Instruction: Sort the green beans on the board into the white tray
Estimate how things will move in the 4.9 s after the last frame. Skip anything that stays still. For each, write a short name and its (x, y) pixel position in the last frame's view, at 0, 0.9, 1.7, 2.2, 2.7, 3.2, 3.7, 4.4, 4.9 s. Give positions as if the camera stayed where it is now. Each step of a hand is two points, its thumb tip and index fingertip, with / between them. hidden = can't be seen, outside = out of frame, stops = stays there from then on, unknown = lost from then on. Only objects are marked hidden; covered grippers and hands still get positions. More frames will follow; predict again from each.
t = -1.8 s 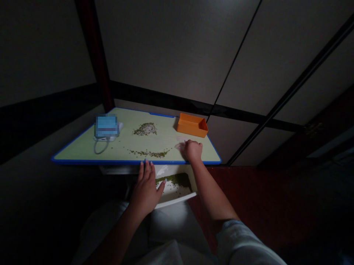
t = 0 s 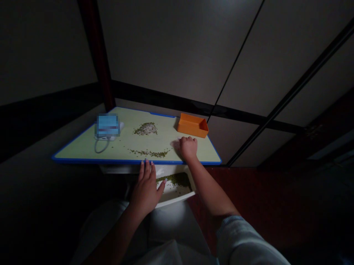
small translucent pink scraper: (176, 145) (168, 149) (178, 151) stops
right hand: (179, 140)/(182, 143) (173, 147)/(173, 147) (184, 147)/(182, 149) (182, 147)/(181, 150) (181, 148)/(181, 151) stops

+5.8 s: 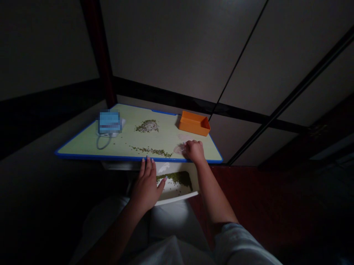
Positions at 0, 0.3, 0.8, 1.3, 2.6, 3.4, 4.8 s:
right hand: (185, 144)/(186, 148) (184, 145)/(185, 148) (183, 146)/(184, 149) (183, 145)/(184, 148) (182, 146)/(182, 148) (181, 146)/(181, 148) (178, 147)/(179, 150)

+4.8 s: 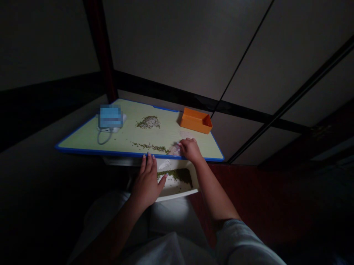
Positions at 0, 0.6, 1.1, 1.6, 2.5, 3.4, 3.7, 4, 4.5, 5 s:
small translucent pink scraper: (175, 149) (174, 148) (174, 148) (174, 148) (182, 143) (181, 145) (179, 145) (182, 145) (184, 144) (181, 141)
right hand: (180, 144)/(180, 147) (179, 143)/(179, 147) (180, 143)/(180, 146) (179, 143)/(180, 146) (191, 138)/(190, 142) (187, 142)/(187, 144) (186, 141)/(186, 144) (188, 140)/(189, 143) (190, 140)/(191, 143) (186, 137)/(188, 139)

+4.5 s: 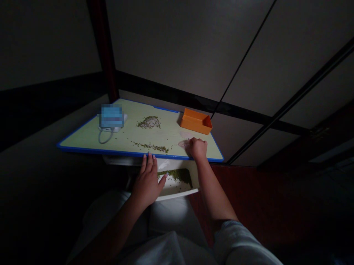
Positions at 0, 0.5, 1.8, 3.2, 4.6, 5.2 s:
small translucent pink scraper: (184, 144) (181, 141) (167, 135) (175, 141) (181, 145) (179, 145)
right hand: (190, 140)/(191, 143) (186, 137)/(188, 139) (172, 135)/(172, 132) (181, 141)/(180, 139) (186, 142)/(185, 142) (185, 142)/(185, 142)

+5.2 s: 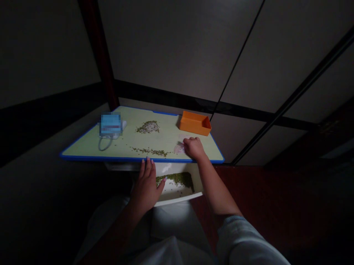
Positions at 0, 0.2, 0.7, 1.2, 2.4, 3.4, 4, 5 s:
small translucent pink scraper: (179, 148) (179, 147) (184, 143) (173, 147) (173, 152) (175, 153) (173, 152) (175, 148)
right hand: (185, 144)/(184, 145) (184, 144)/(184, 144) (188, 141)/(190, 141) (178, 145)/(179, 144) (178, 149)/(178, 148) (179, 149)/(180, 149) stops

